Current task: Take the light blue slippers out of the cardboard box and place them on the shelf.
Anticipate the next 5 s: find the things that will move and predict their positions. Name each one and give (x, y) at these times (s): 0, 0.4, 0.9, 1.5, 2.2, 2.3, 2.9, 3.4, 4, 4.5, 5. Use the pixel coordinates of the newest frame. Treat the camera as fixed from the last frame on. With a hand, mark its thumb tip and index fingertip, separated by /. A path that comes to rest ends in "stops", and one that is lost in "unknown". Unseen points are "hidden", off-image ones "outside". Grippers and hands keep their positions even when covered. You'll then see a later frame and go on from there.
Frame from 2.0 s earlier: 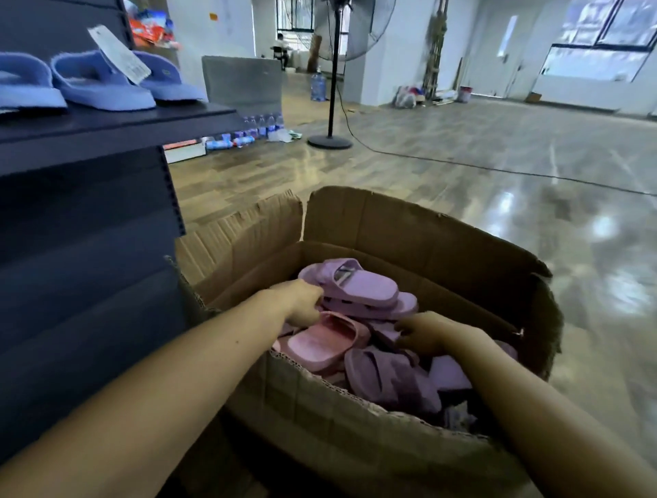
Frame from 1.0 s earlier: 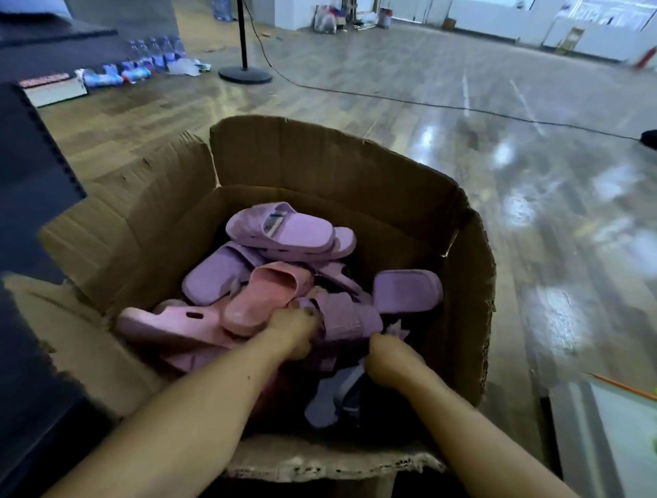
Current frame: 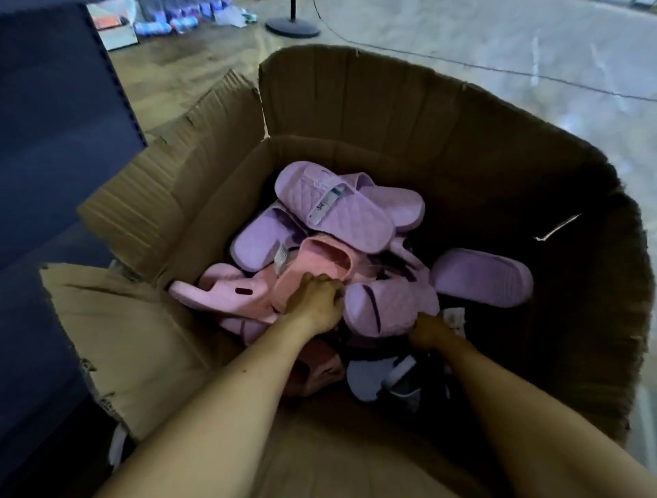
light blue quilted slipper: (382, 378) (382, 378) (379, 383) (362, 300) (361, 231) (358, 230) (365, 230) (348, 223) (301, 190) (320, 168) (351, 178)
light blue quilted slipper: hidden hidden hidden (385, 373) (385, 373) (385, 373) (397, 353) (398, 381) (370, 245) (402, 208) (367, 249)
left hand: (338, 295)/(340, 293) (337, 297)/(341, 292) (342, 294)/(347, 289) (351, 231)/(350, 229) (364, 232)/(361, 241) (360, 231)/(357, 237) (362, 240)/(355, 249) (348, 222)/(346, 225) (322, 176)/(315, 176) (343, 150)/(338, 151) (371, 158)/(377, 156)
right hand: (411, 325)/(413, 315) (382, 337)/(405, 310) (399, 407)/(387, 358) (381, 249)/(387, 263) (410, 263)/(410, 273) (377, 325)/(379, 340) (357, 393)/(342, 360) (363, 361)/(352, 346) (389, 183)/(397, 197) (421, 137)/(420, 153) (367, 196)/(384, 165)

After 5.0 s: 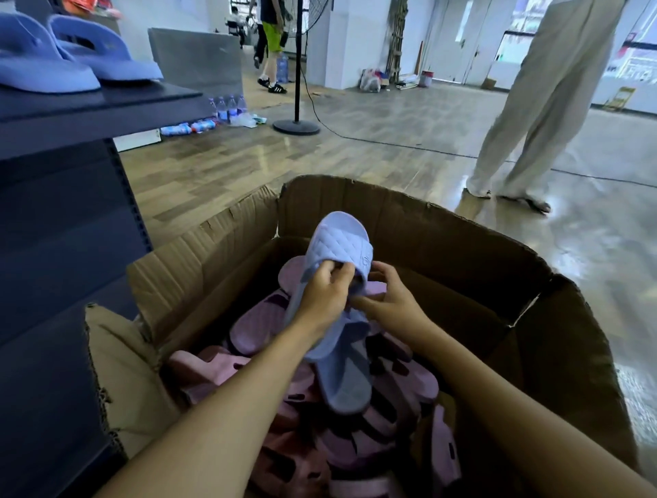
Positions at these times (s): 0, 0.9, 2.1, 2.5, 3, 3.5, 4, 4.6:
light blue quilted slipper: (331, 277) (338, 332) hidden hidden hidden hidden hidden hidden
light blue quilted slipper: (344, 359) (392, 332) (12, 187) hidden hidden hidden hidden hidden
left hand: (348, 261)/(355, 258) (334, 333)/(337, 284) unknown
right hand: (346, 297)/(363, 264) (413, 309)/(412, 280) (24, 77)/(4, 90) unknown

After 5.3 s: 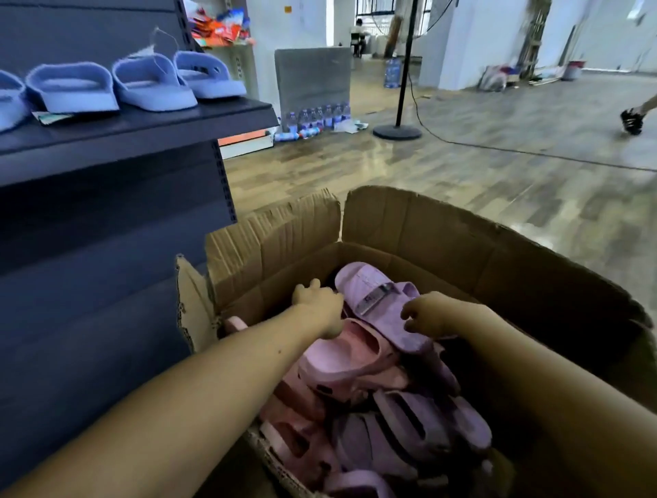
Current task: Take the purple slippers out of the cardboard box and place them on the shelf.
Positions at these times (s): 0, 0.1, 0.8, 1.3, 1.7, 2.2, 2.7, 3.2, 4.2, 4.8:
purple quilted slipper with label: (382, 305) (382, 305) (378, 304) (500, 347) (493, 327) (487, 326) (442, 310) (435, 352) (426, 348) (429, 346)
purple quilted slipper: (426, 423) (426, 423) (426, 423) (426, 423) (426, 423) (426, 423) (394, 405) (374, 412) (393, 392) (366, 391)
left hand: (342, 314)/(334, 299) (343, 317)/(337, 304) (336, 294)/(333, 290) (359, 307)/(356, 303) (396, 310)/(394, 299) (431, 389)/(428, 394) (383, 252)/(372, 275) (331, 319)/(314, 330) (381, 432)/(384, 422) (363, 355)/(381, 353)
right hand: (405, 320)/(401, 314) (406, 329)/(399, 314) (378, 306)/(380, 289) (504, 340)/(499, 319) (506, 313)/(496, 305) (507, 301)/(494, 309) (457, 313)/(452, 295) (438, 352)/(440, 317) (429, 355)/(440, 315) (436, 349)/(433, 320)

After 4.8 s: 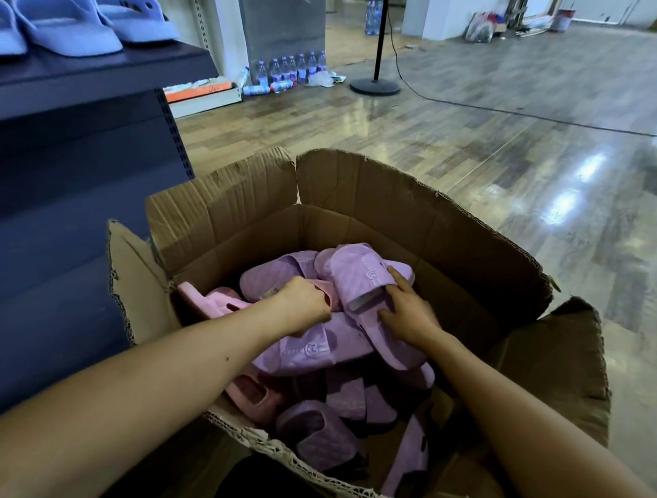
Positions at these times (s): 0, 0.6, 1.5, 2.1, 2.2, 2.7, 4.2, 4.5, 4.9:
purple quilted slipper with label: (375, 303) (371, 312) (367, 291) (221, 211) (143, 203) outside hidden hidden hidden
purple quilted slipper: (313, 345) (302, 335) (306, 264) (62, 188) outside hidden hidden hidden hidden
left hand: (309, 313)/(329, 310) (317, 306)/(336, 297) (344, 290)/(323, 240) (156, 198)/(101, 116) (63, 192)/outside unknown
right hand: (380, 305)/(380, 279) (369, 310)/(373, 277) (371, 283)/(375, 259) (231, 184)/(221, 175) (152, 169)/(149, 165) outside unknown

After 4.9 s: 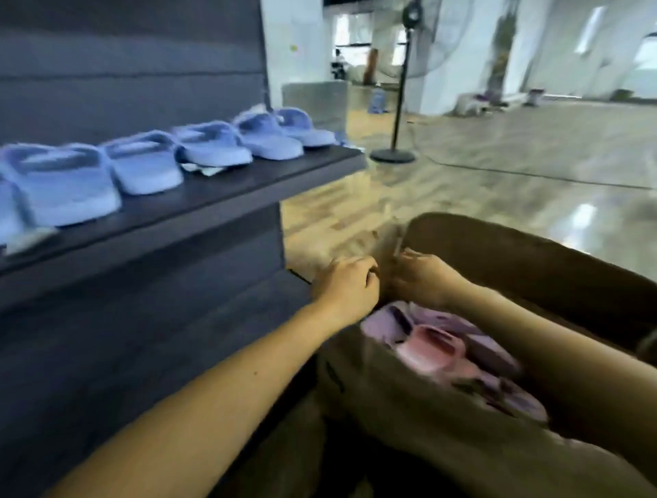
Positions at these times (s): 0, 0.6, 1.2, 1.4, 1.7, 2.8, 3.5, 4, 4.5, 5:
purple quilted slipper: (462, 331) (462, 331) (462, 331) (469, 327) (454, 328) (418, 295) (436, 306) (420, 317) (414, 318) (418, 311)
purple quilted slipper with hang tag: hidden hidden hidden hidden hidden (487, 313) (499, 321) (489, 320) (478, 317) (490, 316)
left hand: (371, 275)/(372, 277) (458, 349)/(461, 331) (459, 333)/(456, 326) (463, 320)/(444, 317) (455, 306)/(427, 299) (421, 274)/(443, 258) (435, 313)/(444, 284) (415, 326)/(423, 275) (404, 324)/(412, 273) (406, 323)/(408, 271)
right hand: (391, 275)/(386, 256) (476, 359)/(487, 323) (475, 357)/(475, 340) (473, 357)/(475, 339) (445, 324)/(443, 319) (490, 320)/(486, 321) (479, 336)/(481, 337) (469, 343)/(466, 340) (473, 325)/(489, 323) (502, 300)/(490, 310)

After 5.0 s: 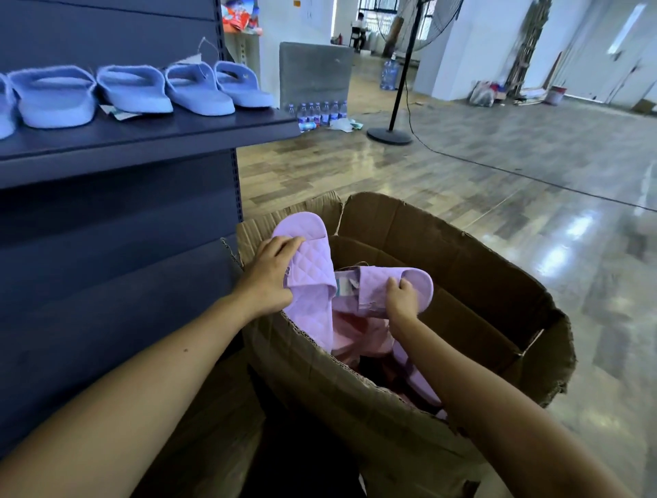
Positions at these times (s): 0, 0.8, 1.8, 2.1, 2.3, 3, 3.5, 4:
purple quilted slipper: (307, 277) (77, 177) hidden hidden hidden hidden hidden hidden
purple quilted slipper with hang tag: (380, 292) (228, 171) hidden hidden hidden hidden hidden hidden
left hand: (282, 285)/(298, 238) (31, 120)/(64, 44) unknown
right hand: (393, 278)/(385, 286) (188, 181)/(164, 91) unknown

